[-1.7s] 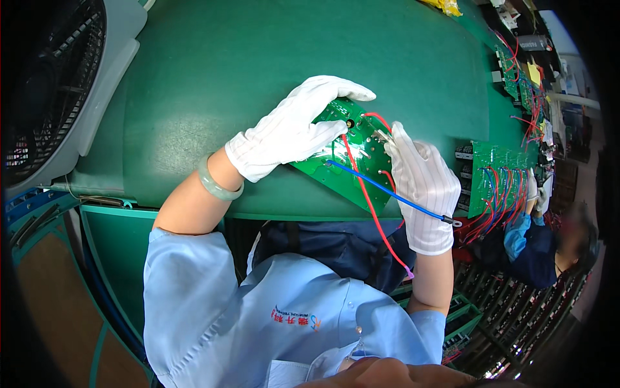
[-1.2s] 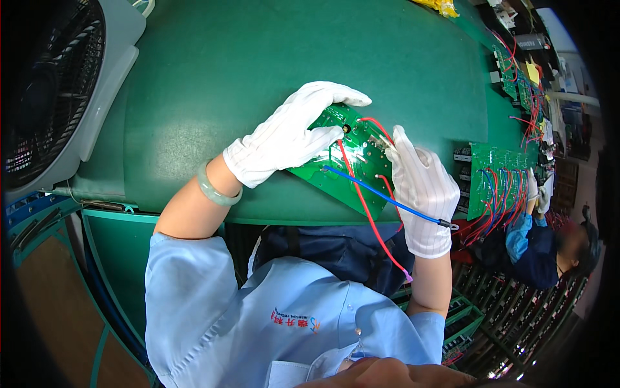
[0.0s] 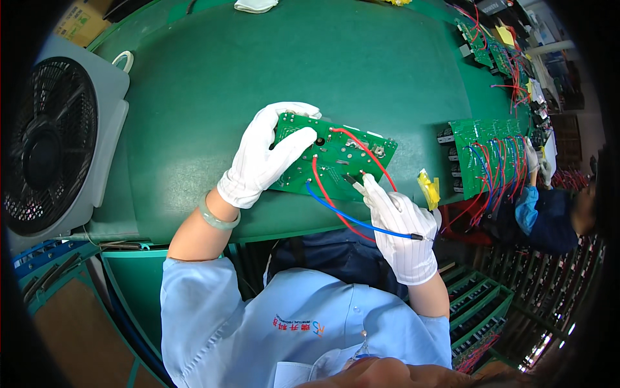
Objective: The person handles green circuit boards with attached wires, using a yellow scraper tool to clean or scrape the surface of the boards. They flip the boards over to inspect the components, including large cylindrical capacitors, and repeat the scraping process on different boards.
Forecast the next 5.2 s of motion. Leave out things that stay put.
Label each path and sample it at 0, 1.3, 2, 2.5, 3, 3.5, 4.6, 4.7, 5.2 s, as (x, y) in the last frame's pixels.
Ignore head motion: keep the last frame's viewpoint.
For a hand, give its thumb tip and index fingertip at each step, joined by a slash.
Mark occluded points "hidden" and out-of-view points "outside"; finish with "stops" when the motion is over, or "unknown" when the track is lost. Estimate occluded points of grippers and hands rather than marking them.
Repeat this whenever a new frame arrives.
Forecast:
green circuit board with capacitors and red and blue wires: (330, 158) (332, 161) (335, 168) (349, 158) (331, 163) (330, 158) (296, 98) (297, 99) (334, 154)
small metal scraper blade: (359, 187) (361, 190) (425, 175) (418, 181) (407, 135) (412, 193) (307, 230) (315, 228) (352, 216)
left hand: (303, 136)/(306, 114) (304, 143)/(307, 118) (308, 146)/(313, 122) (316, 157)/(322, 139) (302, 127)/(306, 121) (297, 120)/(303, 121) (245, 78)/(250, 80) (247, 80)/(252, 82) (299, 113)/(305, 115)
right hand: (380, 208)/(371, 179) (374, 208)/(369, 183) (402, 181)/(413, 165) (390, 181)/(397, 163) (397, 149)/(403, 126) (410, 200)/(418, 183) (315, 237)/(317, 238) (325, 258)/(328, 248) (376, 226)/(381, 205)

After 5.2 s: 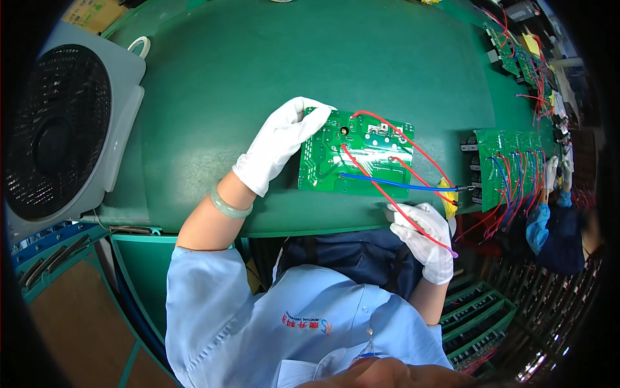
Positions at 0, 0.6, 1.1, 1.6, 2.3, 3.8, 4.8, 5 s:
green circuit board with capacitors and red and blue wires: (356, 153) (355, 156) (359, 158) (359, 156) (371, 137) (361, 139) (347, 145) (347, 145)
small metal scraper blade: (368, 218) (413, 206) hidden hidden (445, 162) (440, 182) (430, 199) (409, 206)
left hand: (323, 108)/(329, 111) (317, 137)/(338, 110) (316, 143)/(343, 95) (323, 138)/(343, 84) (322, 140)/(324, 121) (329, 155)/(325, 119) (323, 129)/(318, 110) (324, 130)/(319, 111)
right hand: (392, 230)/(399, 210) (405, 195)/(410, 171) (400, 193)/(412, 171) (406, 191)/(414, 167) (441, 147)/(417, 133) (421, 165)/(412, 140) (413, 183)/(403, 168) (391, 203)/(400, 179)

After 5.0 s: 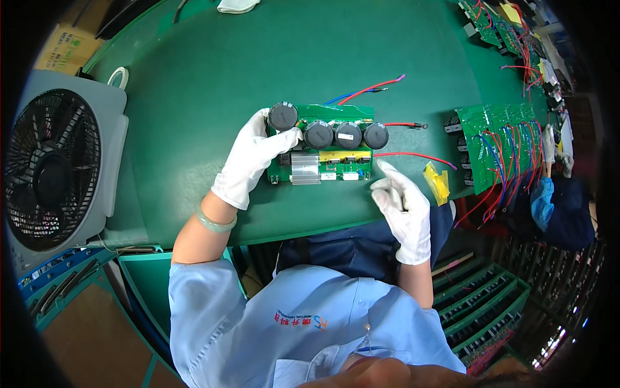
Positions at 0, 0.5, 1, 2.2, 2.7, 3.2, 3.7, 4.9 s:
small metal scraper blade: (394, 197) (379, 186) (356, 173) (352, 172) (349, 173) (348, 175) (349, 175) (354, 178)
right hand: (375, 196)/(382, 170) (376, 194)/(381, 167) (382, 194)/(367, 167) (373, 185)/(360, 165) (373, 188)/(356, 167) (374, 191)/(355, 168) (374, 190)/(356, 168) (382, 191)/(365, 168)

